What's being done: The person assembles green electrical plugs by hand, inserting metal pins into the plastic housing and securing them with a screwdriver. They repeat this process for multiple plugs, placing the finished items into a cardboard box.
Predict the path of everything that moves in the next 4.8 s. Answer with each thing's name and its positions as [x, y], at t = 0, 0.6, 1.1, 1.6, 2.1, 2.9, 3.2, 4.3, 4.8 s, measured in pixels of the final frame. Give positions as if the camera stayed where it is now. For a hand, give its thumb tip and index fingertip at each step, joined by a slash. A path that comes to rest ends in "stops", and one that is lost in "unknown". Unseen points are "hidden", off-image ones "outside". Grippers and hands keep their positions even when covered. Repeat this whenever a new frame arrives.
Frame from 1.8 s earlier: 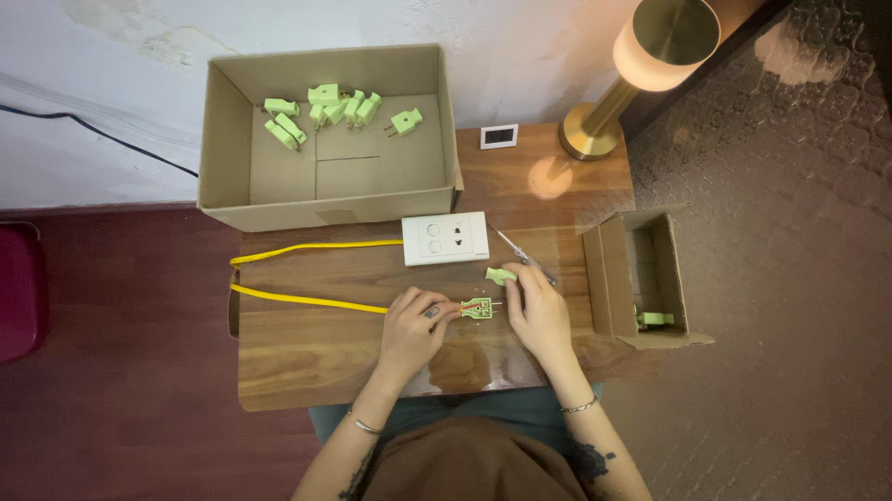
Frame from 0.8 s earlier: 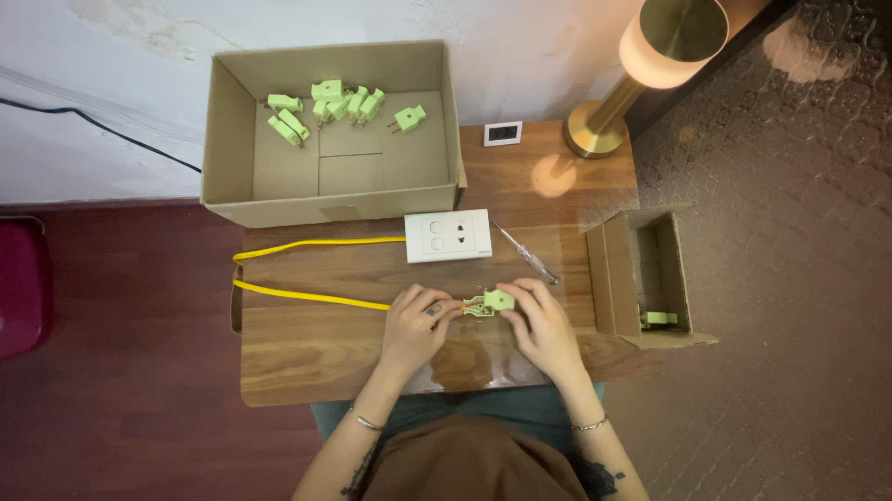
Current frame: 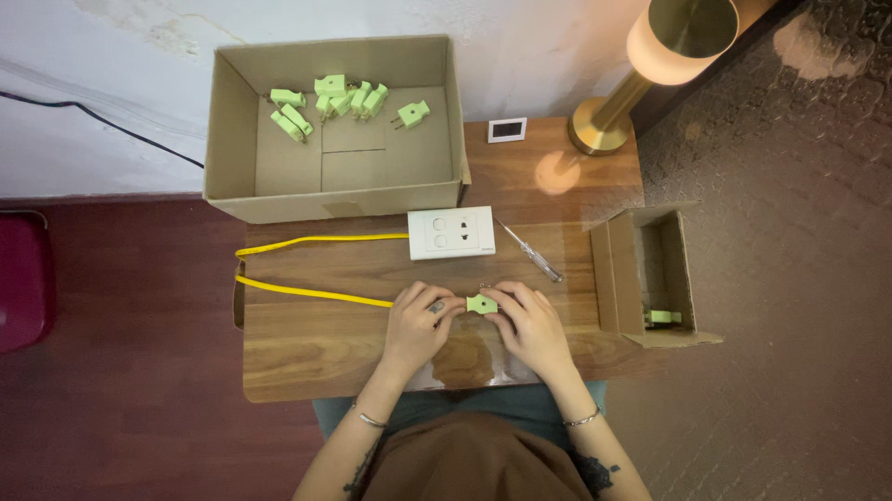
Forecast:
left hand: [459, 306]/[459, 304] [461, 306]/[460, 298] [476, 317]/[474, 305] [475, 307]/[471, 312] [477, 314]/[475, 313] [476, 288]/[477, 286] [475, 285]/[474, 282] [472, 318]/[475, 305] [473, 320]/[470, 313]
right hand: [483, 313]/[479, 291] [482, 316]/[479, 294] [487, 316]/[485, 302] [488, 315]/[489, 313] [485, 313]/[486, 298] stops

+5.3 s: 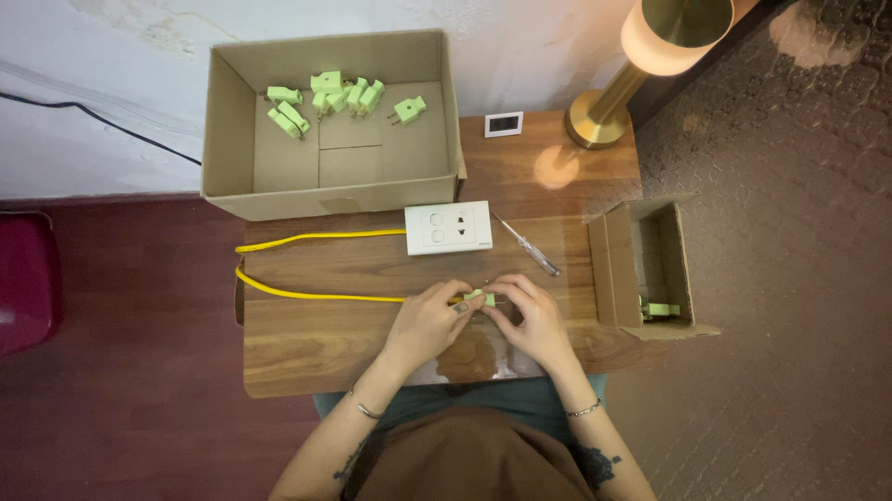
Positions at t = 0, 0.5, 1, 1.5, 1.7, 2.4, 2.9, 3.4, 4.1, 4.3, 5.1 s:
green plug cover: [482, 296] [485, 303] [477, 285] [477, 264] stops
green plug body with metal pins: [482, 299] [485, 304] [477, 287] [477, 266] stops
clear-handled screwdriver: [527, 245] [527, 245] [527, 245] [527, 245] [527, 245] [527, 245] [527, 245] [527, 245] [527, 245] [527, 243] [523, 285]
left hand: [463, 314]/[468, 307] [465, 309]/[471, 306] [466, 301]/[469, 285] [472, 277]/[469, 265] stops
right hand: [481, 309]/[482, 291] [483, 313]/[482, 293] [500, 289]/[495, 278] [489, 286]/[487, 280] [486, 286]/[484, 279] [475, 303]/[474, 296] [482, 298]/[482, 296] [485, 277]/[489, 277] [513, 260]/[515, 254] [527, 257]/[536, 247] [530, 301]/[532, 294]

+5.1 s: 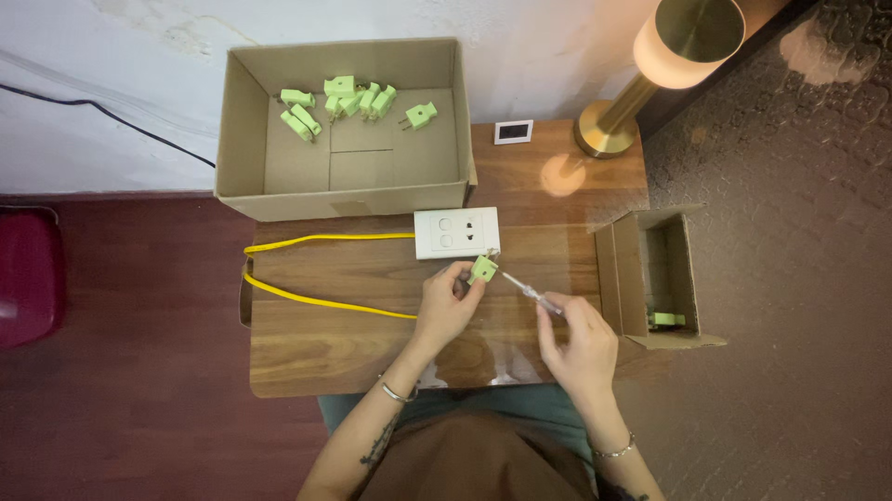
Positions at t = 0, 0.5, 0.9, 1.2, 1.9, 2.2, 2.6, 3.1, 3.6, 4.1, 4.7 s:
right hand: [537, 308]/[540, 301] [529, 317]/[526, 311] [529, 318]/[527, 311] [527, 317]/[524, 301] [526, 310]/[526, 288] [515, 311]/[521, 292] [524, 310]/[524, 287] [525, 314]/[521, 287] [522, 310]/[525, 287] [523, 307]/[524, 288] [531, 308]/[527, 284]

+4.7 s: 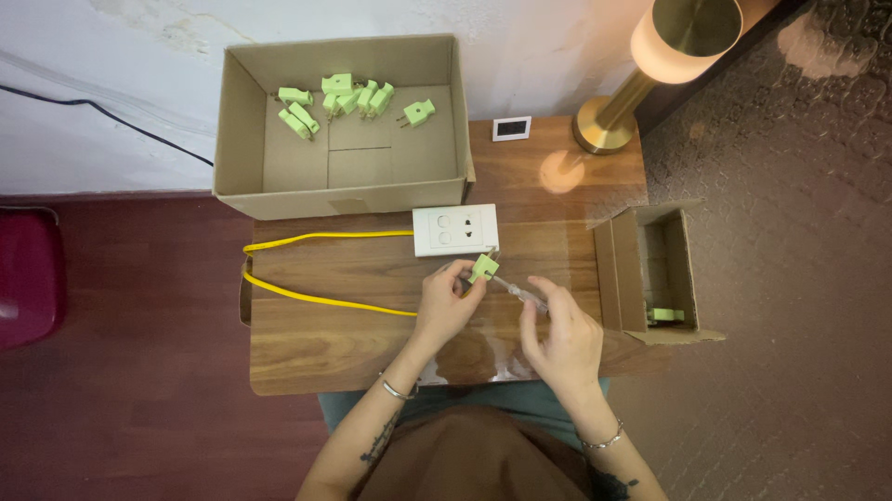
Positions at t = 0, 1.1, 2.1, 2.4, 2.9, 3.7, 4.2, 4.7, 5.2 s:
clear-handled screwdriver: [516, 291] [515, 292] [514, 295] [513, 295] [513, 295] [514, 293] [519, 294] [545, 280] [537, 263]
right hand: [529, 304]/[525, 280] [524, 309]/[524, 303] [516, 303]/[529, 308] [516, 312]/[517, 301] [518, 311]/[517, 303] [516, 304]/[520, 302] [523, 300]/[533, 302] [553, 291]/[560, 290] [539, 282]/[548, 280]

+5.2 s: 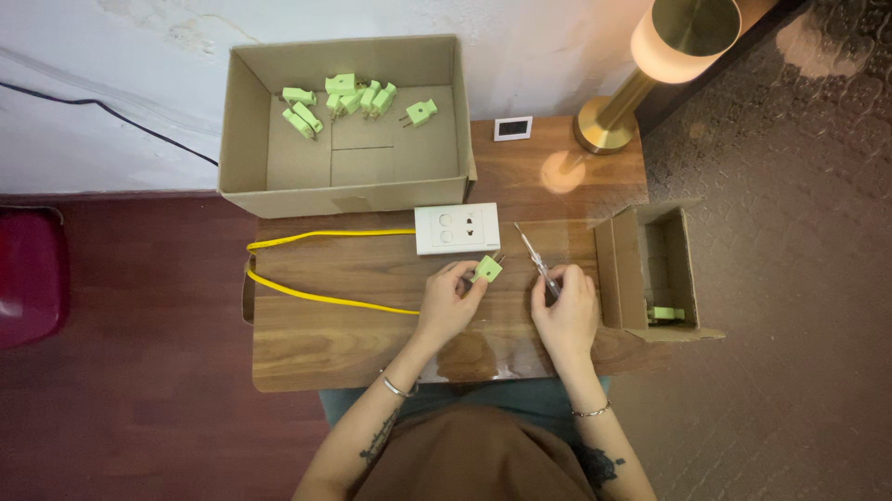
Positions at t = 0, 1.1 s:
right hand: [540, 280]/[549, 278] [488, 278]/[478, 266]

